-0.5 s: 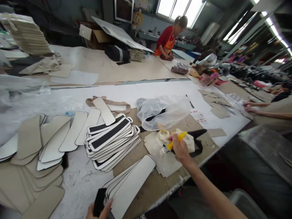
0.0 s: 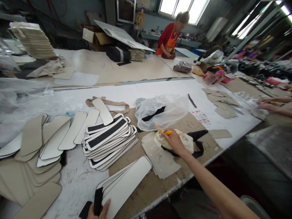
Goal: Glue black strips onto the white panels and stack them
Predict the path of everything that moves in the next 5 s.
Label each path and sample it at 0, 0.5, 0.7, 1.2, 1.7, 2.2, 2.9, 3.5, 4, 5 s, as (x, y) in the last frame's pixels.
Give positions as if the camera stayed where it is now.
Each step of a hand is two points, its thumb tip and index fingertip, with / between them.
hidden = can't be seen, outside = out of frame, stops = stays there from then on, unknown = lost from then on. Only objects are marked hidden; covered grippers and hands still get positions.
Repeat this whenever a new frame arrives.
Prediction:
yellow glue brush: (166, 133) (164, 130) (167, 131) (179, 152) (122, 199) (144, 178) (147, 181) (110, 203) (114, 207) (109, 193)
single black strip: hidden hidden hidden hidden hidden hidden hidden hidden (95, 210) (106, 203)
bunch of black strips: hidden (95, 204) (93, 203) (92, 204) (91, 206) (93, 203) (93, 200) outside outside (90, 211)
right hand: (163, 132)/(164, 133) (161, 130)/(164, 133) (163, 130)/(165, 132) (171, 151)/(172, 152) (119, 197)/(121, 194) (140, 178)/(141, 176) (143, 181)/(140, 179) (102, 210)/(104, 208) (99, 214)/(106, 210) (107, 199)/(113, 195)

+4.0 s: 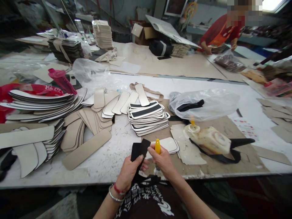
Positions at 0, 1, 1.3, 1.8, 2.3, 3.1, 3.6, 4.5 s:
yellow glue brush: (158, 150) (145, 149) (143, 149) (144, 149) (175, 140) (173, 139) (174, 138) (178, 143)
white rounded panel: (161, 146) (161, 146) (161, 146) (161, 146) (161, 146) (161, 146) (161, 146) (154, 148)
single black strip: (145, 147) (142, 155) (142, 154) (143, 154) (155, 149) stops
bunch of black strips: (136, 153) (131, 153) (132, 152) (134, 148) (134, 148) (134, 149) (134, 148) (130, 149)
left hand: (144, 155)/(147, 160) (137, 154)/(136, 156) (137, 153)/(137, 155) (139, 152)/(137, 153) (140, 151)/(137, 154) (140, 151)/(137, 153) (140, 151)/(137, 152) (138, 151)/(135, 156)
right hand: (149, 148)/(151, 151) (144, 151)/(147, 152) (143, 150)/(145, 150) (147, 152)/(148, 151) (173, 142)/(174, 143) (171, 141)/(173, 143) (173, 140)/(175, 141) (176, 143)/(175, 145)

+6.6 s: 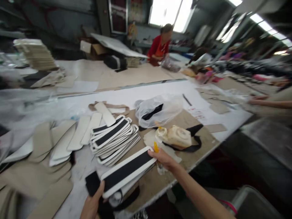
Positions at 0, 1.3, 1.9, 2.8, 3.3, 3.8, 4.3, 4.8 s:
yellow glue brush: (156, 150) (148, 140) (133, 179) (151, 174) (141, 187) (139, 183) (134, 185) (158, 161)
white rounded panel: (128, 171) (112, 136) stops
single black strip: (128, 171) (112, 136) stops
bunch of black strips: (93, 184) hidden (106, 193) (107, 194) (108, 194) (108, 195) stops
right hand: (150, 154)/(150, 157) (142, 139)/(140, 143) (126, 181)/(129, 181) (148, 172)/(146, 170) (139, 184)/(136, 180) (131, 183)/(132, 184) (130, 183)/(131, 184) (154, 160)/(153, 160)

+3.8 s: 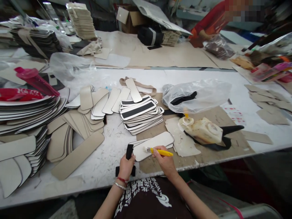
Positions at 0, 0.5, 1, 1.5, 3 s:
yellow glue brush: (160, 152) (154, 152) (181, 141) (163, 155) (161, 149)
bunch of black strips: (130, 151) (130, 152) (129, 152) (129, 152) (141, 155)
left hand: (135, 156)/(133, 157) (135, 157)/(133, 158) (137, 156)/(134, 158) (136, 156)/(133, 158) (149, 157)/(148, 158)
right hand: (153, 149)/(153, 150) (152, 149)/(151, 151) (177, 140)/(175, 139) (161, 153)/(158, 151) (151, 150)/(155, 154)

